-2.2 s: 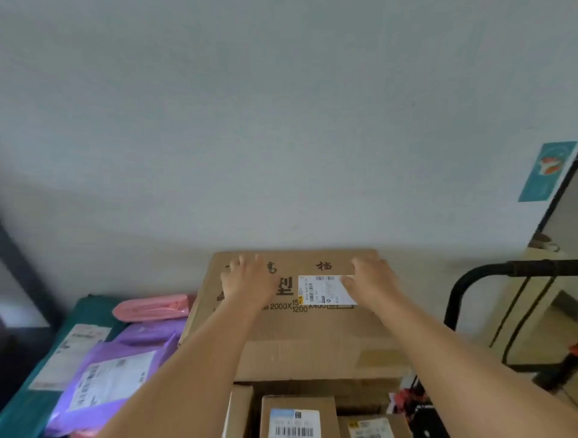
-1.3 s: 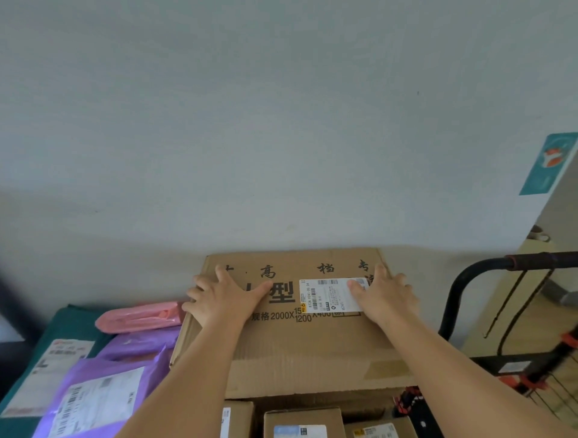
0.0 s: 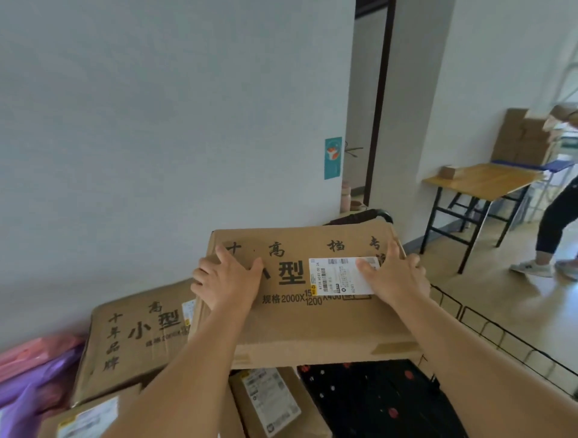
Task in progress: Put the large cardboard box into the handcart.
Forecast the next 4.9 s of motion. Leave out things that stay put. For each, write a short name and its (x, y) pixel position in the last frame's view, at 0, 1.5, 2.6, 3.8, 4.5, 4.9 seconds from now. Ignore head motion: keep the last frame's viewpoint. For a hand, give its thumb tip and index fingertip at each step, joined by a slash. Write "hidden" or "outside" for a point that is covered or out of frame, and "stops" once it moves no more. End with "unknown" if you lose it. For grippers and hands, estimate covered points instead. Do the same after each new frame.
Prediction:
large cardboard box printed 小型: (305, 289) (444, 314) (424, 359) (380, 396) (378, 400) (375, 398)
left hand: (257, 257)/(217, 249) (409, 309)/(372, 293) (393, 347)/(362, 354) (367, 394)/(333, 384) (364, 397)/(331, 387) (371, 381)/(349, 368)
right hand: (360, 258)/(396, 238) (484, 295)/(499, 268) (449, 315)/(455, 296) (406, 370)/(402, 348) (403, 373)/(401, 348) (395, 366)/(389, 348)

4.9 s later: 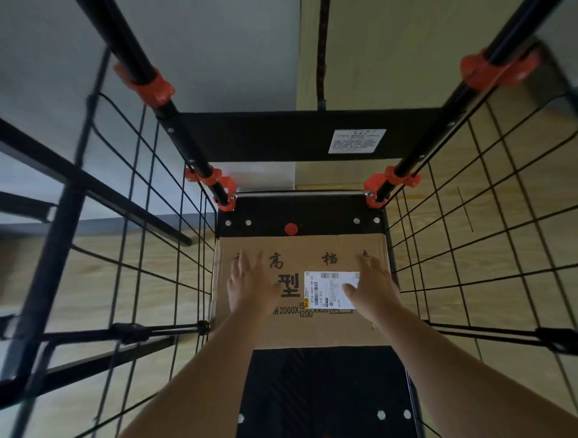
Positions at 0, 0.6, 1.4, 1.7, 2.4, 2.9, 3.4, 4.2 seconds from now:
left hand: (279, 281)/(259, 243) (292, 252)/(281, 208) unknown
right hand: (343, 282)/(358, 249) (351, 246)/(355, 248) unknown

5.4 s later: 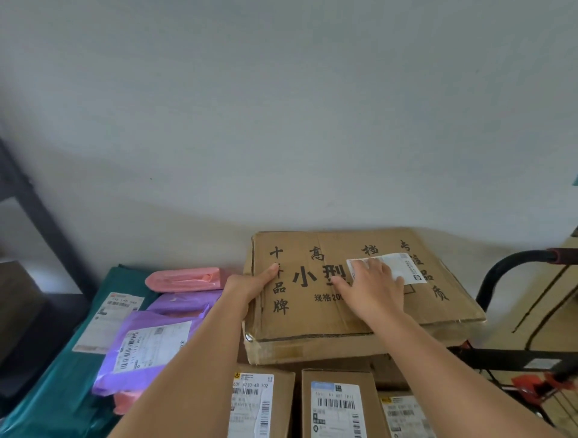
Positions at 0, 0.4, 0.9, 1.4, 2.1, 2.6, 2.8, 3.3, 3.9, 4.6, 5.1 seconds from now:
large worn cardboard box printed 小型: (348, 287) (351, 276) (344, 288) (397, 312) outside outside outside outside outside outside outside
left hand: (280, 266)/(257, 285) (280, 252)/(261, 273) (260, 276)/(246, 295) (283, 316)/(270, 317) outside outside outside outside outside outside outside
right hand: (332, 273)/(352, 265) (351, 266)/(369, 249) (386, 286)/(409, 265) (533, 386)/(541, 414) outside outside outside outside outside outside outside

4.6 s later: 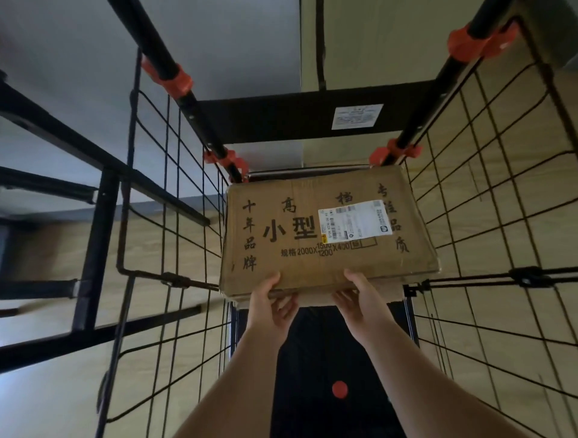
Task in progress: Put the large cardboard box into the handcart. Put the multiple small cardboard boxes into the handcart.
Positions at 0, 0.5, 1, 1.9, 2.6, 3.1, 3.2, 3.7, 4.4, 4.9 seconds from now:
left hand: (284, 275)/(280, 281) (279, 287)/(276, 290) (279, 290)/(278, 290) (290, 295)/(283, 295) (291, 310)/(293, 309) (17, 327)/(67, 296) unknown
right hand: (339, 271)/(344, 273) (336, 285)/(335, 284) (336, 292)/(338, 282) (338, 285)/(335, 289) (350, 286)/(344, 292) (125, 272)/(119, 321) outside unknown

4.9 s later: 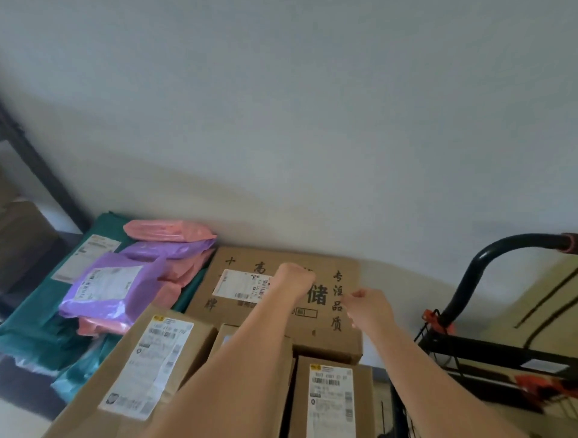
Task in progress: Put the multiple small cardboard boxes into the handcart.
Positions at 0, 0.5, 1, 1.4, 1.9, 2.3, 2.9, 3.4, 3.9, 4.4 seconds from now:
large cardboard box printed 仓储: (278, 298) (278, 298) (278, 298) (275, 299) (275, 295) (285, 284) (314, 259) (391, 325) outside outside
left hand: (305, 282)/(307, 283) (315, 289)/(309, 292) (312, 288)/(310, 289) (309, 285)/(308, 284) (311, 282)/(310, 281) (308, 271)/(313, 273) (303, 243)/(309, 236) (328, 334)/(274, 340) outside outside
right hand: (344, 295)/(342, 304) (337, 302)/(361, 303) (332, 296)/(342, 326) (340, 305)/(344, 326) (342, 297)/(344, 317) (353, 284)/(354, 300) (407, 272)/(399, 282) outside/(538, 413) outside unknown

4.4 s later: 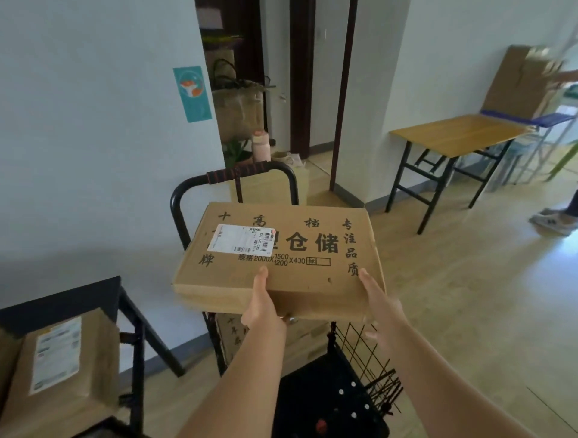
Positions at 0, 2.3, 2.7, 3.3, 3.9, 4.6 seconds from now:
large worn cardboard box printed 小型: (289, 339) (289, 339) (289, 339) (289, 339) (271, 318) (267, 310)
large cardboard box printed 仓储: (280, 253) hidden hidden (304, 393) stops

